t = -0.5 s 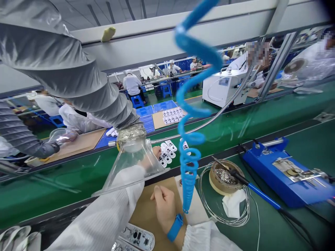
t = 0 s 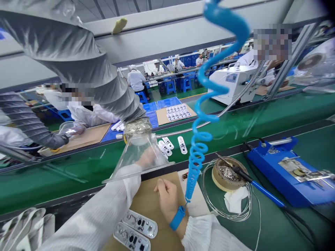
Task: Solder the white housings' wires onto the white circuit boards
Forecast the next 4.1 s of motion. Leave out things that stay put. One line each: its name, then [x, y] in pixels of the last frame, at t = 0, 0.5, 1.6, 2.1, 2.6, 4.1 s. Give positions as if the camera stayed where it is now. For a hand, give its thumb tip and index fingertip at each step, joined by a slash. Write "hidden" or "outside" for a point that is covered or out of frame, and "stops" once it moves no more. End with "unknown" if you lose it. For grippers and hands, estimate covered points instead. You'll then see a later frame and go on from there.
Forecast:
white oval circuit board: [132, 238] [132, 238] outside outside outside outside
white oval circuit board: [140, 223] [140, 223] [144, 241] [152, 247] stops
white oval circuit board: hidden hidden [147, 222] [153, 227] stops
white oval circuit board: [158, 161] [150, 168] [144, 213] [145, 219] [146, 218] [148, 217]
right hand: [158, 179]/[157, 194] [162, 179]/[160, 193] [161, 180]/[160, 192] [161, 180]/[160, 193] [160, 180]/[160, 192] [159, 187]/[155, 194]

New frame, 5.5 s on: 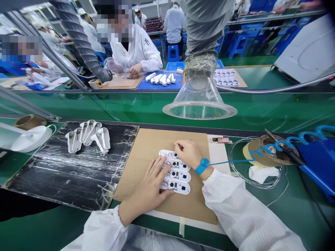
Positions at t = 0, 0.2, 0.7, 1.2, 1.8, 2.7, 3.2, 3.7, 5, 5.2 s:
white oval circuit board: [174, 186] [174, 189] [172, 190] [168, 192] stops
white oval circuit board: [175, 175] [175, 178] [172, 179] [168, 183] stops
white oval circuit board: [176, 165] [175, 167] [174, 169] [170, 170] stops
white plastic housing with wires: [99, 139] [99, 139] [99, 139] [102, 148] [113, 139] [159, 158] [163, 161] [178, 181] [169, 159] [169, 160]
left hand: [170, 188]/[172, 165] [169, 192]/[171, 167] [170, 199]/[172, 168] [113, 134]/[113, 128] [113, 127]/[111, 129] [153, 149]/[144, 152] [158, 152]/[149, 156] [170, 162]/[163, 163] [160, 158]/[165, 162] [163, 161]/[167, 165]
right hand: [176, 144]/[175, 151] [176, 145]/[175, 152] [177, 144]/[174, 149] [177, 145]/[175, 149] [175, 143]/[174, 146] [158, 161]/[156, 159] [161, 155]/[160, 148] [163, 155]/[167, 158] [170, 153]/[166, 155] [169, 154]/[165, 157]

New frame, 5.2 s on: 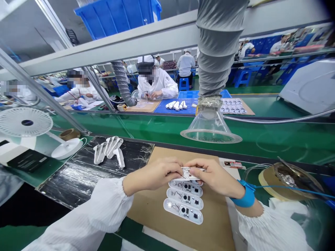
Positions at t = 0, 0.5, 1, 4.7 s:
white plastic housing with wires: [187, 174] [186, 171] [184, 163] [174, 165]
left hand: [181, 175]/[184, 180] [180, 175]/[179, 177] [179, 163]/[180, 168] [172, 166]/[176, 166]

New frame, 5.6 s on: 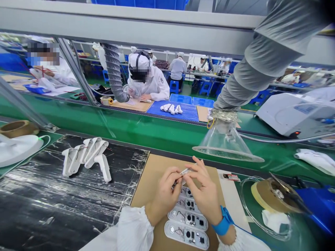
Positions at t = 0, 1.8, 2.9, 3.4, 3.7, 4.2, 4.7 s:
white plastic housing with wires: [184, 173] [183, 179] [210, 179] stops
blue-handled soldering iron: hidden hidden [309, 211] [288, 214] [283, 209] [269, 203] [268, 204]
left hand: [178, 178]/[183, 179] [181, 180]/[183, 180] [199, 185]/[200, 190] stops

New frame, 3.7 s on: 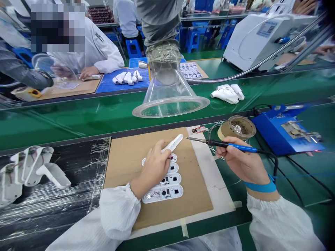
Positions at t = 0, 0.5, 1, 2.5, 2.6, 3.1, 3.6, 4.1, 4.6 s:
blue-handled soldering iron: [233, 146] [223, 145] [222, 147] [213, 152] stops
right hand: [228, 146]/[223, 141] [219, 141]/[212, 141] [218, 145]/[210, 142] [201, 149]/[200, 153] [201, 149]/[200, 153] [200, 149]/[199, 152] [201, 148]/[200, 152] [201, 150]/[200, 152] [200, 152]/[199, 153]

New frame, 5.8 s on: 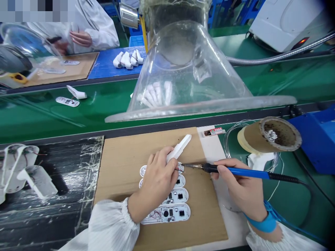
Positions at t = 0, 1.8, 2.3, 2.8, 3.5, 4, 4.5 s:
white plastic housing with wires: [180, 148] [169, 172] [169, 172] [169, 172] [178, 152] [179, 151] [182, 152]
blue-handled soldering iron: [234, 172] hidden hidden [233, 162] [254, 165] [254, 165] [247, 169]
left hand: [171, 165]/[175, 168] [33, 196]/[52, 192] unknown

